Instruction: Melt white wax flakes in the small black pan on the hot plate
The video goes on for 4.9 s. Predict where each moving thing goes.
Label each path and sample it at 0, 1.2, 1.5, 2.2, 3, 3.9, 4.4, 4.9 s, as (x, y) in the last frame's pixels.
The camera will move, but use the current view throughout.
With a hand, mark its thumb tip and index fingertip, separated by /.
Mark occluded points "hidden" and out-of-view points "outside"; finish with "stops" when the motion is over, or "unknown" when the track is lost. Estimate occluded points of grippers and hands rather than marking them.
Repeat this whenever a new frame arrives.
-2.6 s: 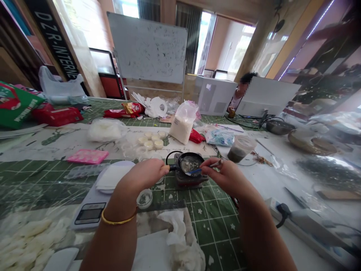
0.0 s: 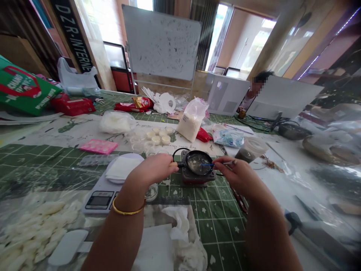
thin blue paintbrush: (218, 164) (223, 165) (221, 165) (218, 164) (218, 158) (223, 174) (234, 173) (236, 194)
right hand: (212, 163)/(208, 164) (217, 164)/(213, 165) (217, 164)/(213, 166) (217, 162)/(213, 166) (223, 155)/(219, 156) (234, 171)/(230, 169) (235, 167)/(233, 167) (242, 200)/(236, 193)

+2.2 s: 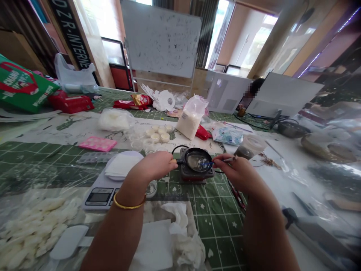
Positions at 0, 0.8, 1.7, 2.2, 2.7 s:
thin blue paintbrush: (218, 161) (218, 155) (222, 171) (234, 170) (235, 191)
right hand: (216, 159)/(213, 163) (223, 153)/(219, 154) (233, 169)/(229, 166) (234, 164)/(232, 165) (241, 197)/(235, 190)

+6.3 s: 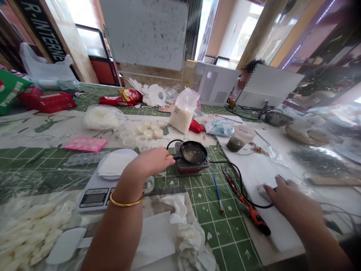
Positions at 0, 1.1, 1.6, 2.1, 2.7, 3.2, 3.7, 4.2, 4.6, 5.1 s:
small black pan with wooden handle: (193, 153) (193, 153) (192, 153) (192, 153) (193, 154) (193, 155) (194, 155) (193, 156) (168, 154) (125, 175)
thin blue paintbrush: (217, 190) (206, 162) (201, 161) (210, 156) (230, 152) (221, 159) (179, 226) (150, 231) (172, 211) (180, 195)
left hand: (175, 160)/(164, 167) (174, 161)/(164, 167) (175, 162)/(165, 167) (176, 161)/(165, 167) (177, 163)/(166, 168) (179, 165)/(165, 170) (178, 162)/(170, 165) (176, 161)/(165, 165) (146, 165)/(134, 170) (91, 203)/(79, 218)
right hand: (263, 181)/(268, 179) (209, 163)/(204, 158) (208, 165)/(202, 160) (217, 157)/(213, 157) (234, 150)/(229, 156) (231, 155)/(226, 155) (194, 234)/(179, 232) (160, 248)/(163, 245) (178, 228)/(171, 219) (190, 211)/(184, 202)

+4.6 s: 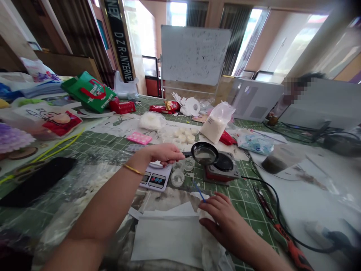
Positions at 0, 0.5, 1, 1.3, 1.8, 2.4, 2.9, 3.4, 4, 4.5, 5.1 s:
small black pan with wooden handle: (204, 154) (169, 162) (171, 169) (171, 168) (171, 165) (180, 172) (181, 175) (181, 175) (181, 172) stops
thin blue paintbrush: (204, 199) (216, 190) (215, 191) (215, 192) (214, 192) (216, 193) (214, 197) (211, 196) (199, 206) (202, 187) hidden
left hand: (187, 158)/(176, 160) (149, 175)/(139, 182) (152, 181)/(142, 191) (153, 180)/(143, 189) (154, 179)/(146, 188) (156, 190)/(152, 189) (156, 190)/(154, 183) stops
right hand: (205, 219)/(199, 210) (218, 210)/(213, 199) (218, 208)/(211, 199) (218, 208)/(211, 199) (218, 209)/(210, 199) (219, 211)/(212, 199) (219, 214)/(211, 200) (219, 217)/(211, 199) (209, 225)/(198, 214) (206, 199)/(200, 187) (200, 190)/(196, 186)

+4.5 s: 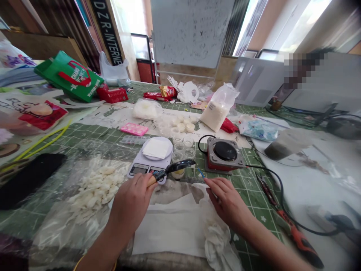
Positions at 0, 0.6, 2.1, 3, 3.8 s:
thin blue paintbrush: (204, 179) hidden (192, 196) (190, 201) (190, 201)
metal pliers with dark red handles: (267, 190) (267, 190) (267, 190) (251, 190) hidden
right hand: (210, 192)/(203, 180) (203, 182)/(198, 178) (198, 217)/(187, 204) (254, 198)/(253, 198) (203, 176)/(201, 164)

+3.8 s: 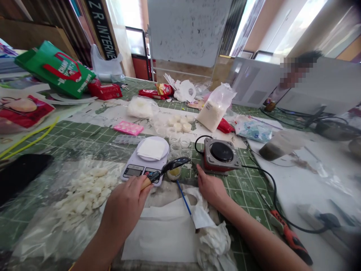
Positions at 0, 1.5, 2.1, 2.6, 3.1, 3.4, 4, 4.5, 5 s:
small black pan with wooden handle: (177, 163) (170, 164) (172, 164) (172, 157) (183, 164) (193, 168) (190, 159) (193, 161) (199, 166)
metal pliers with dark red handles: hidden (194, 174) (253, 196) (280, 228) stops
white paper tissue: (200, 206) (200, 206) (200, 206) (202, 206) (211, 175) (215, 171) (198, 181) (212, 175) (197, 202)
left hand: (149, 186)/(146, 179) (150, 186)/(147, 189) (144, 189)/(145, 197) (144, 184)/(144, 195) (153, 194)/(151, 206) (166, 195)/(162, 206) (175, 190)/(167, 202) (179, 198)/(169, 208) (179, 205)/(169, 215)
right hand: (200, 177)/(198, 165) (199, 172)/(194, 166) (258, 212)/(252, 195) (211, 217)/(208, 217) (229, 164)/(224, 161) (235, 155)/(218, 149) (222, 189)/(209, 165) (243, 162)/(218, 151) (230, 167)/(198, 168)

